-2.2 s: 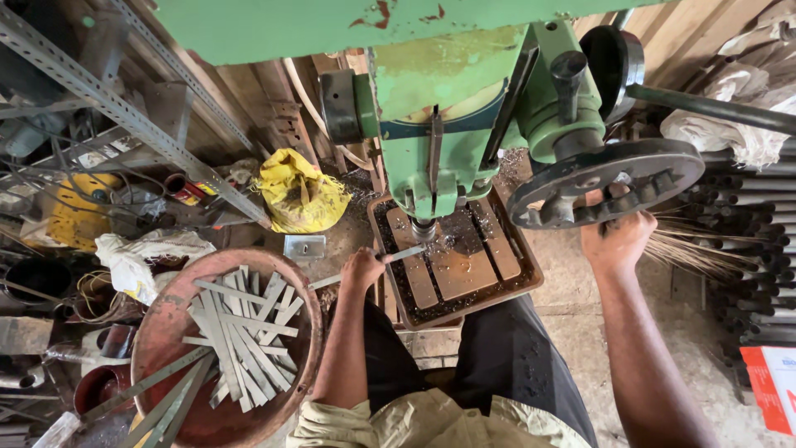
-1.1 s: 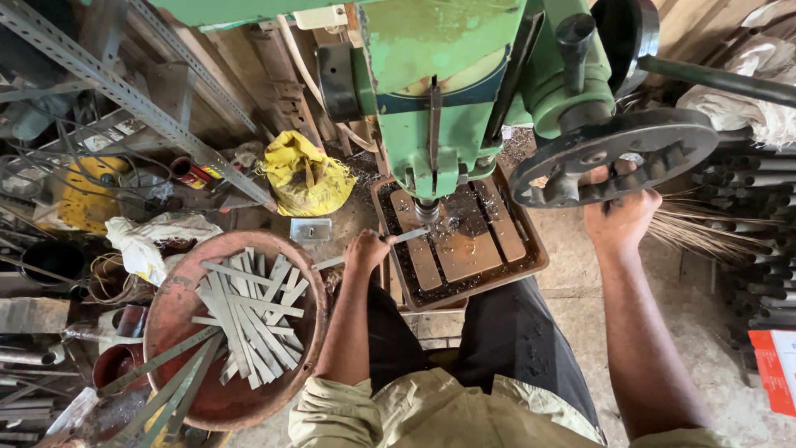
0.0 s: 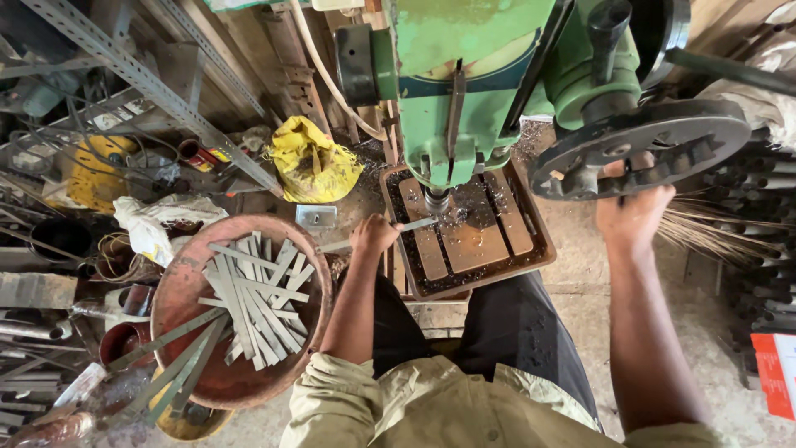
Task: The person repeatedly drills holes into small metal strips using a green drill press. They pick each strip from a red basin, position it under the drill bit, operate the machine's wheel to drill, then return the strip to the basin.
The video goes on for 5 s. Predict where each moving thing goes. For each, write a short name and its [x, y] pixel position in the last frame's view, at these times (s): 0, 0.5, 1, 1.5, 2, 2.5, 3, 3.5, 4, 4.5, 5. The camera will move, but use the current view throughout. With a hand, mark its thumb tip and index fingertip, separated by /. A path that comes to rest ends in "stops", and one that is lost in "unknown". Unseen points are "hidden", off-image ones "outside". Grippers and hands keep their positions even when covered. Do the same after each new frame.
flat metal strip: [377, 234] [361, 264] [311, 437] hidden hidden hidden hidden hidden hidden hidden hidden
flat metal strip: hidden hidden hidden [220, 328] [284, 266] [377, 232] [367, 210] [372, 258] [370, 239] [383, 248] [384, 242]
drill press feed wheel with lever spokes: [657, 47] [644, 22] [651, 18] [657, 15] [664, 11] [659, 21] [656, 28] [659, 26] [668, 26] [649, 31] [652, 28]
left hand: [403, 225]/[383, 230] [372, 252]/[366, 256] [259, 335]/[247, 347] [240, 331]/[231, 335] [293, 274]/[293, 274] [388, 232]/[374, 240] [376, 207]/[368, 212] [377, 250]/[377, 246] [391, 227]/[368, 234] [403, 235]/[379, 243] [404, 233]/[382, 241]
right hand: [618, 159]/[616, 161] [652, 175]/[650, 179] [633, 177]/[625, 199] [635, 160]/[626, 201] [653, 172]/[649, 166] [652, 169]/[646, 166] [649, 175]/[643, 173] [642, 167]/[640, 177] [648, 169]/[642, 175] [635, 158]/[637, 130] [628, 155]/[623, 136]

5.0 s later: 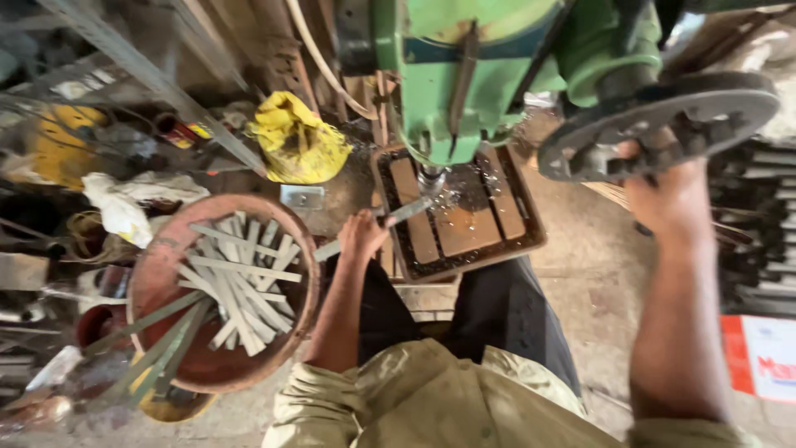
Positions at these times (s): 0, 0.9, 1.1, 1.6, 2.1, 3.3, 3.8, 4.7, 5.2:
flat metal strip: [374, 228] [371, 235] [374, 233] [373, 233] [373, 232] [375, 230] [375, 229] [361, 216] [364, 221]
drill press feed wheel with lever spokes: [669, 15] [667, 28] [672, 29] [663, 32] [663, 31] [667, 25] [665, 25] [669, 11] [671, 23]
left hand: [395, 220]/[371, 227] [392, 223]/[374, 226] [394, 222]/[384, 223] [395, 221]/[379, 218] [394, 223]/[376, 220] [394, 218]/[366, 220] [397, 218]/[370, 218] [365, 218]/[336, 217] [368, 221]/[354, 217]
right hand: [633, 148]/[630, 128] [619, 148]/[620, 135] [619, 148]/[622, 136] [617, 146]/[628, 108] [620, 144]/[632, 105] [620, 136]/[630, 104] [617, 135]/[628, 103] [641, 164]/[645, 136] [632, 156]/[644, 104]

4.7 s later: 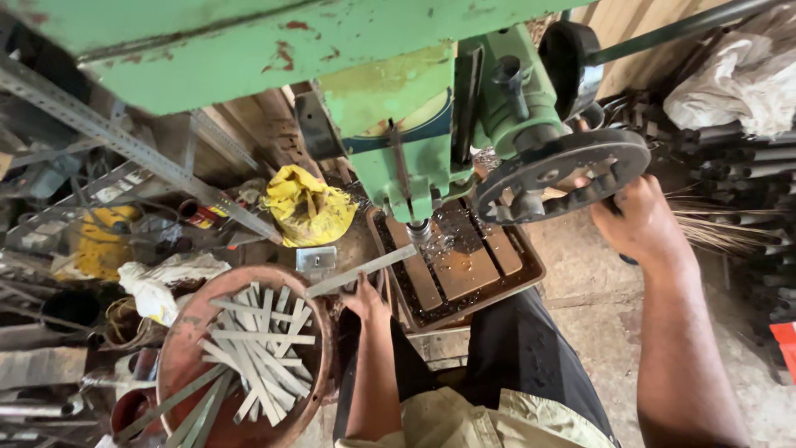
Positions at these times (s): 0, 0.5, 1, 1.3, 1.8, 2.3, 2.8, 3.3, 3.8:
drill press feed wheel with lever spokes: [577, 65] [577, 76] [576, 69] [579, 66] [593, 77] [591, 80] stops
left hand: [365, 272]/[340, 274] [370, 274]/[356, 271] [371, 272]/[352, 269] [371, 272]/[353, 270] [362, 277]/[347, 280] [386, 262]/[371, 260] [387, 260]/[376, 256] [386, 258]/[374, 259] [386, 255]/[359, 255]
right hand: [590, 194]/[587, 169] [577, 189]/[574, 143] [580, 195]/[572, 160] [570, 188]/[567, 167] [571, 181]/[568, 177] [569, 179]/[566, 177] [567, 177]/[563, 175] [565, 173]/[563, 166] [565, 170]/[564, 154]

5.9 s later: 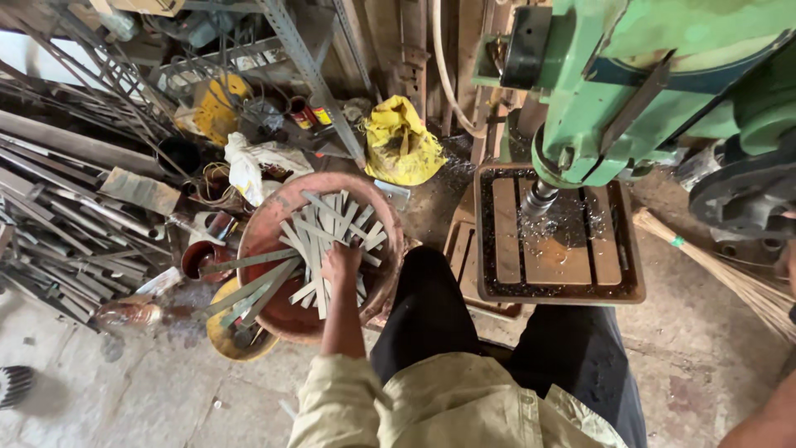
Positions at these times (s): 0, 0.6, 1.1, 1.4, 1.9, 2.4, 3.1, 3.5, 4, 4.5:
flat metal strip: hidden [346, 228] [460, 249] [459, 242] [460, 238] stops
left hand: [357, 241]/[340, 251] [350, 235]/[351, 228] [476, 247]/[471, 238] [471, 243]/[464, 241] [475, 239]/[466, 235] [471, 244]/[464, 238] [472, 243]/[470, 235] [476, 238]/[463, 236] [479, 233]/[457, 235] [476, 232]/[466, 229]
right hand: [758, 245]/[766, 227] [757, 244]/[764, 235] outside [795, 239]/outside [785, 234]/outside [782, 227]/[778, 219] [784, 222]/[788, 200] [779, 216]/[775, 210] [773, 211]/[772, 203] [776, 201]/[791, 172]

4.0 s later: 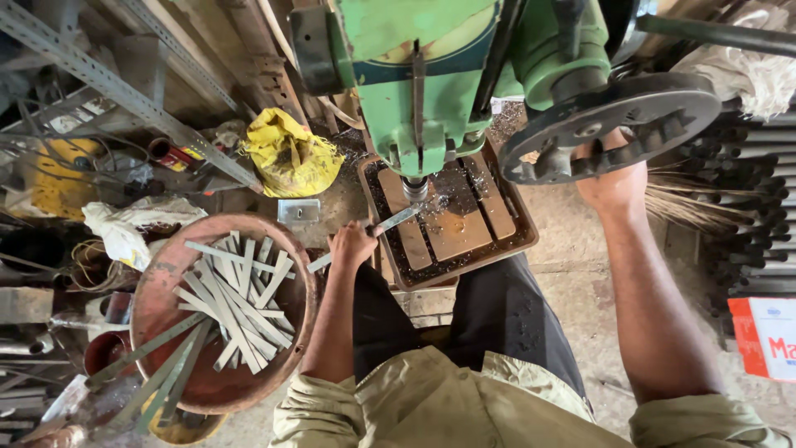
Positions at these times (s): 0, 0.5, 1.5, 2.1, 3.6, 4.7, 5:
left hand: [380, 225]/[362, 234] [378, 225]/[368, 225] [373, 224]/[356, 233] [375, 222]/[357, 229] [359, 226]/[348, 222] [361, 230]/[336, 228] [361, 230]/[338, 226]
right hand: [585, 131]/[582, 125] [583, 123]/[584, 96] [579, 133]/[578, 113] [576, 124]/[576, 113] [608, 154]/[609, 121] [593, 144]/[593, 123] [583, 136]/[585, 122]

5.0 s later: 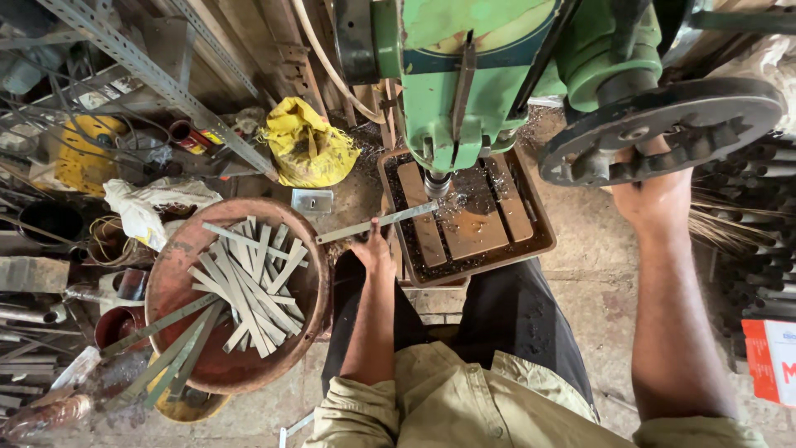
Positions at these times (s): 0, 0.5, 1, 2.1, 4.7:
left hand: [377, 222]/[354, 217] [381, 216]/[371, 217] [405, 219]/[384, 218] [403, 212]/[380, 208] [271, 296]/[259, 307]
right hand: [621, 139]/[625, 126] [629, 135]/[623, 141] [628, 134]/[638, 103] [626, 126]/[635, 91] [620, 162]/[626, 159]

